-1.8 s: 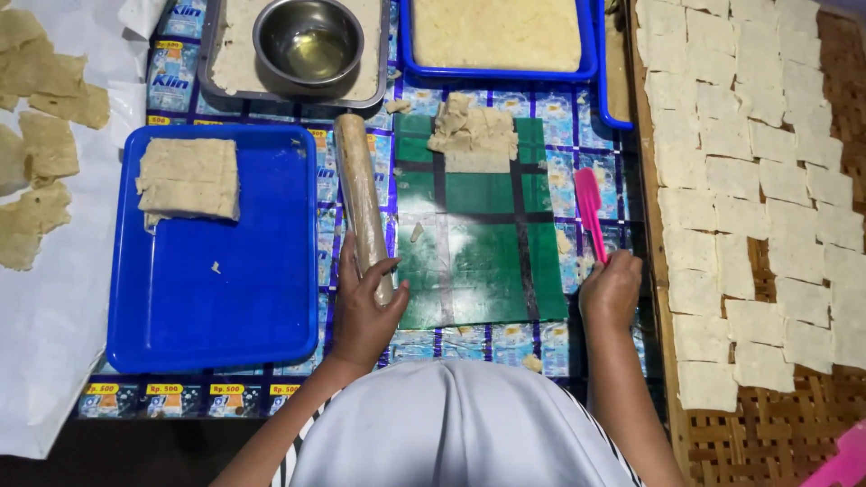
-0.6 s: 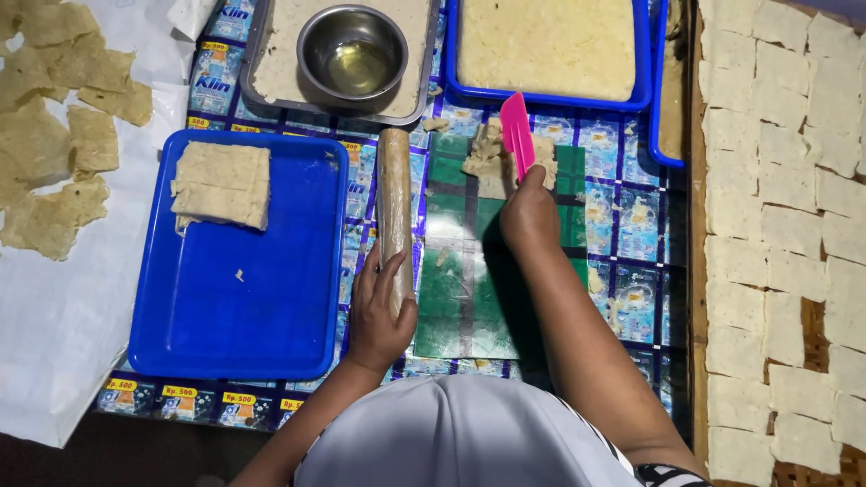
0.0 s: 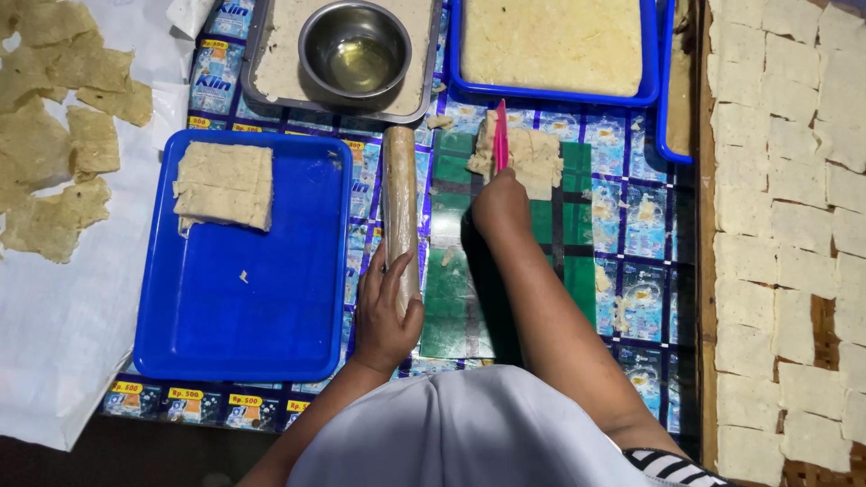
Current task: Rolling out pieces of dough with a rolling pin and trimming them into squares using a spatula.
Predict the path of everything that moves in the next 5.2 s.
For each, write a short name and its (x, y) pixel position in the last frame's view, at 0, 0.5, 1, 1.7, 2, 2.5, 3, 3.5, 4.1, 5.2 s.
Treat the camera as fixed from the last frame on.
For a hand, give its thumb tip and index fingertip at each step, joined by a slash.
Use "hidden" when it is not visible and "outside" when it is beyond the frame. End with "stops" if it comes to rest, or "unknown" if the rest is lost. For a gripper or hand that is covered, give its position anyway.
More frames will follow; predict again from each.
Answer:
wooden rolling pin: (401, 221) (401, 221) (401, 221) (401, 221) (401, 221) (401, 221) (401, 221) (401, 221) (401, 222) (508, 200)
pink spatula: (501, 152) (495, 158) (506, 184) (525, 215) (514, 179) (503, 174) (474, 172) (529, 192) (584, 159) hidden
left hand: (414, 297)/(411, 254) (414, 298)/(414, 254) (411, 299)/(413, 255) (415, 301)/(415, 258) (415, 302)/(416, 257) (415, 301)/(416, 256) (415, 302)/(416, 257) (415, 302)/(416, 256) (415, 302)/(416, 257) (460, 232)/(486, 185)
right hand: (498, 189)/(497, 187) (494, 191)/(493, 191) (510, 211)/(510, 219) (543, 254)/(543, 220) (535, 212)/(529, 184) (519, 199)/(513, 184) (482, 192)/(481, 176) (527, 223)/(524, 206) (596, 203)/(591, 176) (574, 171)/(588, 182)

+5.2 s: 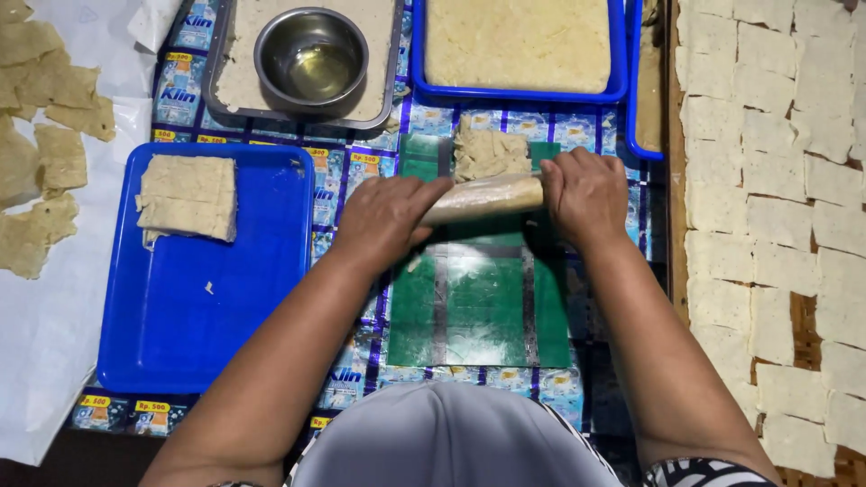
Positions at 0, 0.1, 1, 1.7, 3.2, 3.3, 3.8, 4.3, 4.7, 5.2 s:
wooden rolling pin: (480, 198) (482, 177) (479, 183) (473, 197) (469, 192) (469, 194) (461, 232) (460, 207) (465, 220) (457, 239)
left hand: (425, 233)/(446, 184) (440, 207)/(450, 158) (430, 151)/(422, 155) (426, 172)/(416, 159) (431, 142)/(429, 91) (434, 147)/(432, 98) (430, 241)/(428, 198) (429, 187)/(426, 150) (424, 170)/(425, 125) (426, 221)/(419, 179)
right hand: (540, 166)/(557, 176) (545, 143)/(558, 161) (541, 141)/(547, 146) (536, 174)/(540, 166) (526, 143)/(547, 97) (522, 147)/(543, 108) (502, 244)/(534, 204) (503, 192)/(529, 154) (516, 158)/(543, 132) (508, 212)/(527, 178)

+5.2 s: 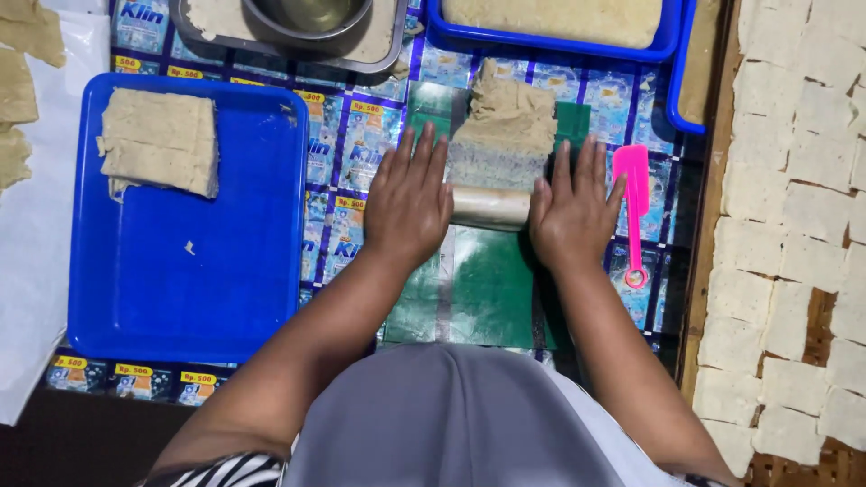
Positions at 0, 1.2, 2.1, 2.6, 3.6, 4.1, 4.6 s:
wooden rolling pin: (480, 206) (480, 293) (482, 297) (483, 294) (504, 178) (484, 167) (476, 201)
pink spatula: (633, 211) (628, 219) (518, 124) (514, 148) (615, 199) stops
left hand: (449, 186)/(445, 138) (426, 292)/(435, 261) (429, 295)/(433, 262) (429, 293)/(433, 260) (466, 184)/(480, 144) (449, 147)/(436, 143) (440, 197)/(428, 150)
right hand: (539, 181)/(564, 144) (622, 255)/(641, 236) (538, 142)/(540, 150) (529, 169)/(539, 176) (546, 178)/(558, 185) (526, 148)/(545, 154) (521, 208)/(556, 163)

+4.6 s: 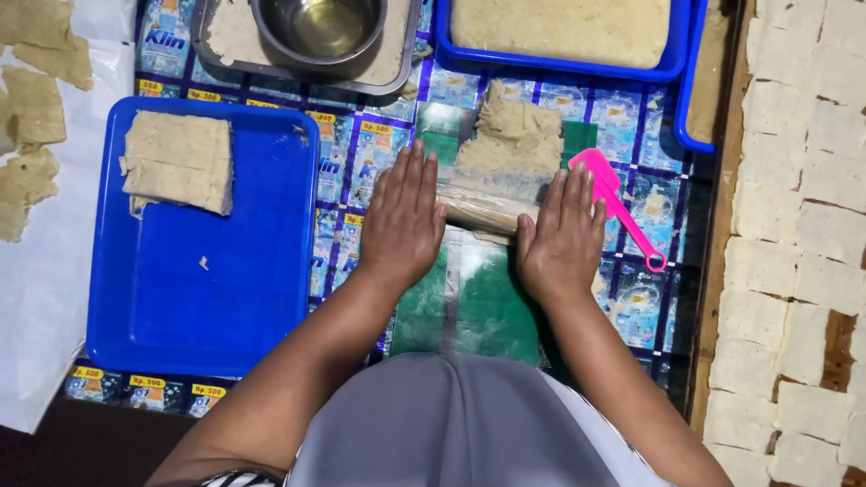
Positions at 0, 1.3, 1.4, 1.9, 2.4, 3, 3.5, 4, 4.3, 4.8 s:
wooden rolling pin: (478, 210) (475, 215) (475, 213) (487, 162) (490, 212) (501, 194) (495, 201) (494, 171) (495, 191) (520, 236)
pink spatula: (614, 204) (614, 204) (614, 204) (614, 204) (614, 204) (614, 204) (614, 204) (614, 204) (614, 204) (617, 183)
left hand: (442, 206)/(430, 159) (441, 235)/(437, 189) (441, 234)/(436, 187) (463, 127)/(450, 82) (444, 216)/(449, 182) (484, 149)/(473, 102) (478, 167)/(469, 118) (469, 127)/(453, 83) (472, 173)/(464, 127) (459, 237)/(455, 208)
right hand: (523, 216)/(558, 172) (514, 248)/(552, 205) (513, 253)/(554, 207) (530, 132)/(561, 89) (535, 231)/(549, 193) (559, 156)/(582, 122) (543, 169)/(575, 131) (535, 138)/(576, 108) (531, 187)/(571, 146) (635, 194)/(647, 178)

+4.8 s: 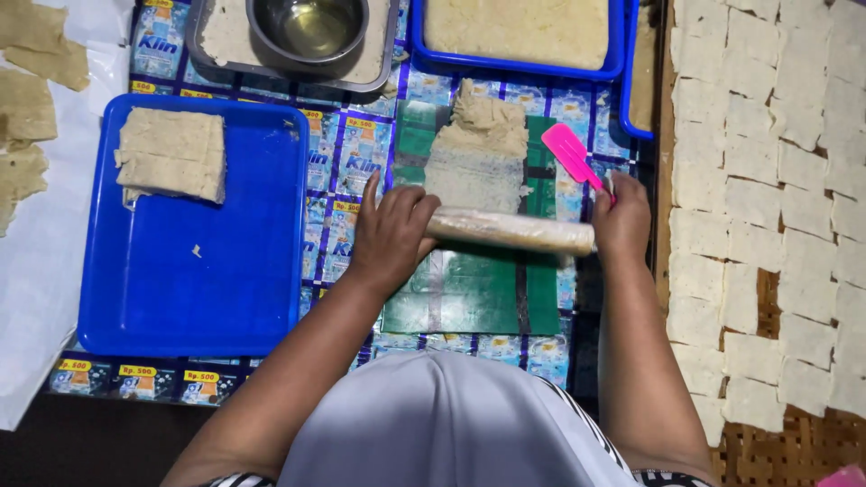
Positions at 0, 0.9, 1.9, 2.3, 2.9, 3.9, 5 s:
wooden rolling pin: (498, 229) (431, 310) (422, 315) (424, 316) stops
pink spatula: (583, 168) (547, 248) (474, 236) (488, 228) (452, 259) (472, 252) (546, 223)
left hand: (440, 232)/(435, 204) (394, 257)/(381, 259) (392, 271)/(384, 262) stops
right hand: (601, 190)/(611, 175) (541, 249)/(549, 242) (513, 227)/(496, 210) (540, 214)/(521, 211) (481, 276)/(464, 246) (499, 280)/(485, 244) (556, 261)/(553, 230)

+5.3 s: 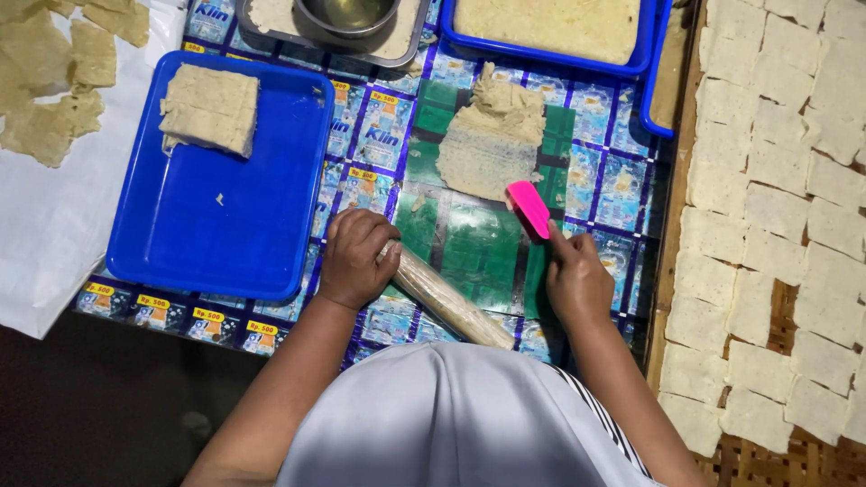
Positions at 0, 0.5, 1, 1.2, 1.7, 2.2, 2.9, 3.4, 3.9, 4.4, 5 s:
wooden rolling pin: (434, 292) (465, 227) (485, 170) (482, 179) (483, 153) (475, 199) (395, 157) (381, 177) stops
pink spatula: (536, 219) (594, 225) (594, 225) (594, 225) (594, 225) (594, 225) (593, 239) (591, 227) (473, 212) (464, 210) (498, 199)
left hand: (401, 243)/(397, 235) (426, 235)/(424, 194) (457, 124)/(446, 87) (452, 141)/(439, 103) (450, 73)/(436, 25) (445, 210)/(435, 166) (393, 245)/(379, 199) (399, 266)/(397, 212) (398, 267)/(389, 220) stops
right hand: (555, 263)/(549, 226) (513, 252)/(523, 226) (542, 140)/(562, 109) (534, 152)/(555, 127) (542, 80)/(575, 48) (516, 224)/(535, 186) (594, 266)/(617, 250) (576, 250)/(589, 251) (475, 231)/(481, 243) (466, 233)/(472, 242) (487, 221)/(492, 235)

